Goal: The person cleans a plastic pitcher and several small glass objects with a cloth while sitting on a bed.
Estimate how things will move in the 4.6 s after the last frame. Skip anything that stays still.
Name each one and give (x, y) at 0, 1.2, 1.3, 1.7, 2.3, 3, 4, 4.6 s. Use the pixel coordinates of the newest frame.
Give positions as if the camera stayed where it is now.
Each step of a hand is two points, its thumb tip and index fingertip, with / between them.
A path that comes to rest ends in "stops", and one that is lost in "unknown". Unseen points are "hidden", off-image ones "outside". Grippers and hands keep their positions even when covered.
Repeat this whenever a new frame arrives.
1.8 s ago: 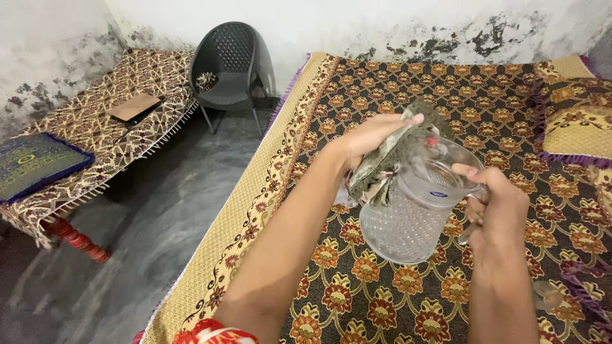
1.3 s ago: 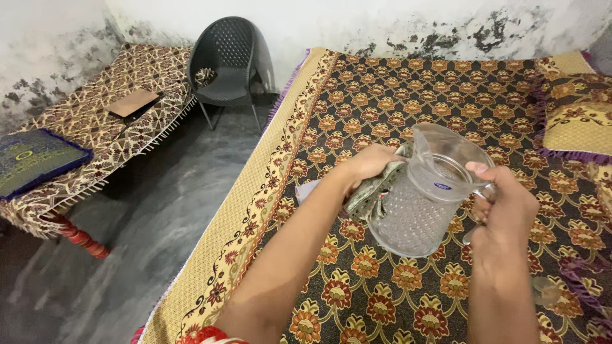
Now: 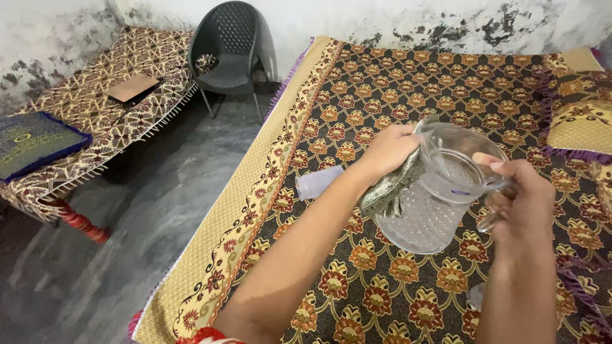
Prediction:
clear plastic pitcher: (438, 189) (438, 193) (441, 189) (465, 181) (447, 186) (404, 200) (407, 211) (405, 211)
grey-green floral cloth: (394, 186) (384, 201) (388, 208) (420, 204) (424, 224) (394, 230) (392, 243) (389, 243)
left hand: (421, 139)/(427, 142) (406, 165)/(396, 170) (409, 161)/(398, 168) (429, 167)/(420, 170) (418, 183)/(412, 189) (387, 201)/(382, 206) (390, 215)/(392, 220) (385, 214)/(387, 220)
right hand: (503, 169)/(489, 163) (505, 170)/(496, 169) (506, 171)/(498, 169) (505, 176)/(502, 175) (463, 192)/(469, 187) (414, 211)/(419, 207) (407, 219)/(413, 216) (402, 218)/(417, 221)

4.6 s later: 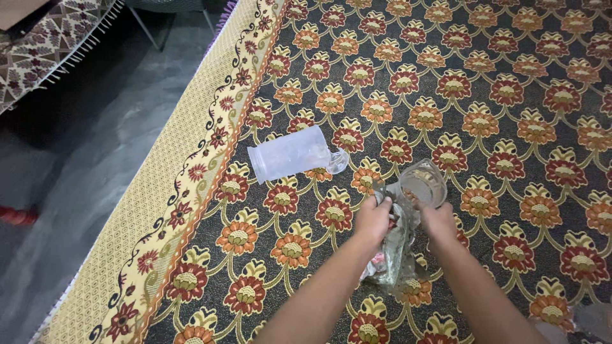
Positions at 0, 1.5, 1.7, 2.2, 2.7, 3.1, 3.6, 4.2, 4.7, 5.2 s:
grey-green floral cloth: (394, 244) (321, 198) (316, 192) (344, 206) (360, 217) (358, 215) (356, 210) (374, 194) (408, 229) (509, 268)
clear pitcher lid with knob: (338, 161) (338, 161) (338, 161) (338, 161) (345, 161) (348, 169) (342, 169) (340, 161) (360, 123) (440, 108)
left hand: (389, 198)/(392, 206) (296, 180)/(296, 156) (300, 173)/(300, 168) (328, 181)/(337, 173) (352, 191)/(358, 180) (347, 190)/(350, 178) (336, 180)/(340, 174) (331, 161)/(336, 159) (350, 112)/(365, 121) (415, 29)/(454, 49)
right hand: (415, 201)/(437, 204) (320, 181)/(322, 170) (317, 175)/(319, 166) (352, 185)/(359, 180) (369, 190)/(375, 184) (365, 192)/(372, 183) (361, 188)/(372, 176) (379, 162)/(404, 139) (388, 163)/(414, 89) (554, 147)/(572, 96)

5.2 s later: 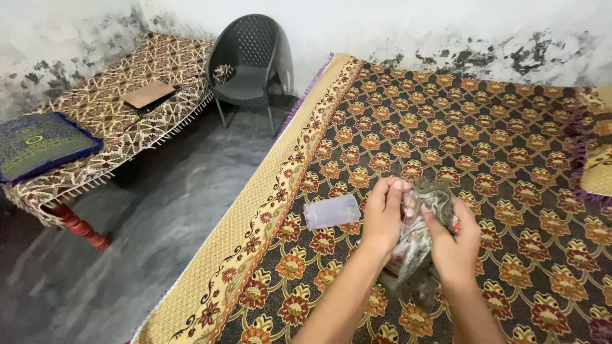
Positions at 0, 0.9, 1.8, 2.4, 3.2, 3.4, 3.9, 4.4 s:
grey-green floral cloth: (419, 239) (445, 253) (430, 288) (438, 293) (431, 302) (434, 324) (429, 335) (429, 337)
clear pitcher lid with knob: (406, 201) (423, 210) (427, 218) (426, 242) (394, 243) stops
left hand: (399, 186)/(407, 189) (427, 232)/(452, 232) (394, 224)/(390, 213) (402, 222)/(413, 218) (379, 220)/(399, 228) (384, 226)/(403, 226) (383, 223)/(397, 224) (378, 224)/(396, 223)
right hand: (426, 212)/(429, 203) (459, 213)/(466, 197) (463, 230)/(457, 215) (459, 232)/(452, 225) (429, 241)/(438, 220) (405, 258)/(404, 232) (425, 285)/(390, 270) (418, 294)/(385, 250)

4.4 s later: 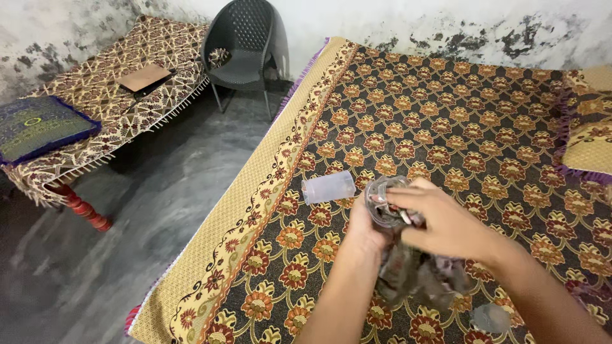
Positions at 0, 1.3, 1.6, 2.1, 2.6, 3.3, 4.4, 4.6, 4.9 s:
grey-green floral cloth: (417, 265) (437, 251) (420, 243) (414, 237) (423, 238) (434, 239) (431, 243) (439, 238) (429, 234)
clear pitcher lid with knob: (387, 202) (383, 198) (377, 195) (380, 194) (382, 185) (394, 193) (401, 190) stops
left hand: (375, 182)/(391, 180) (364, 177)/(378, 178) (362, 172)/(369, 177) (369, 172)/(376, 180) (371, 164)/(375, 170) (391, 169)/(391, 167) (407, 179)/(387, 161) (410, 185)/(393, 162) (409, 194)/(397, 165)
right hand: (408, 231)/(381, 197) (424, 203)/(414, 189) (414, 186)/(398, 180) (406, 186)/(407, 179) (430, 178)/(423, 175) (425, 180)/(416, 171) (434, 188)/(422, 166) (432, 188)/(422, 171) (430, 171)/(426, 170)

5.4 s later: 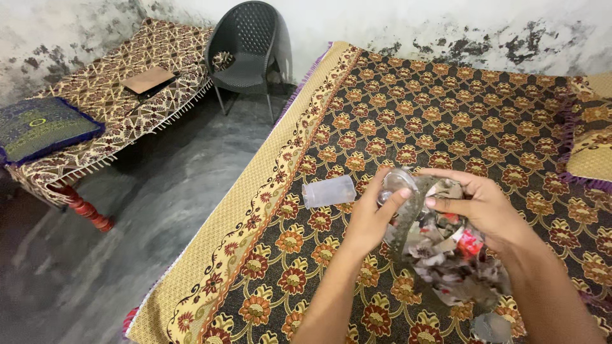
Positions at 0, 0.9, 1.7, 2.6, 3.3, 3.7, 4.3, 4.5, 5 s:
grey-green floral cloth: (445, 244) (402, 250) (418, 258) (424, 267) (442, 240) (425, 254) (434, 271) (440, 268) (434, 265)
clear pitcher lid with knob: (398, 189) (405, 188) (409, 196) (406, 200) (393, 198) (395, 197) (410, 193) (414, 194) (429, 201)
left hand: (405, 194)/(387, 170) (380, 172)/(405, 185) (383, 177)/(411, 193) (388, 190)/(405, 193) (384, 188)/(392, 189) (395, 193)/(403, 196) (424, 207)/(426, 208) (419, 201)/(426, 207) (415, 197)/(429, 200)
right hand: (431, 204)/(423, 175) (428, 222)/(406, 192) (420, 229)/(409, 203) (456, 192)/(446, 189) (454, 176)/(449, 168) (409, 194)/(408, 173) (436, 169)/(439, 179) (444, 165)/(435, 183) (449, 169)/(453, 167)

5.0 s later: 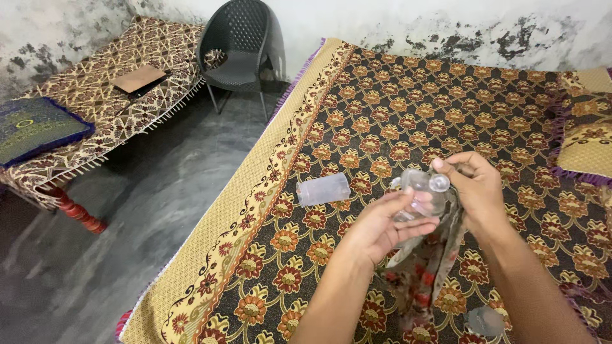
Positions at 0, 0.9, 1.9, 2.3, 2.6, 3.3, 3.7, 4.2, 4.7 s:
clear plastic pitcher: (398, 216) (398, 216) (398, 216) (398, 216) (398, 216) (398, 216) (398, 216) (395, 229) (396, 236)
grey-green floral cloth: (428, 258) (425, 253) (441, 294) (455, 310) (434, 307) stops
clear pitcher lid with knob: (422, 194) (393, 184) (402, 202) (415, 214) (432, 227) (423, 229) (411, 229) (405, 219) (404, 221)
left hand: (408, 191)/(422, 193) (387, 182)/(398, 184) (394, 200)/(403, 210) (399, 214)/(410, 211) (418, 226)/(426, 229) (407, 227)/(407, 222) (394, 228)/(395, 223) (388, 235)/(388, 229) (391, 228)/(386, 223)
right hand: (441, 162)/(446, 160) (416, 198)/(414, 180) (431, 234)/(424, 222) (441, 255)/(439, 240) (446, 242)/(453, 216) (431, 236)/(433, 223) (417, 232)/(421, 223) (408, 218)/(414, 213) (407, 221)/(411, 213)

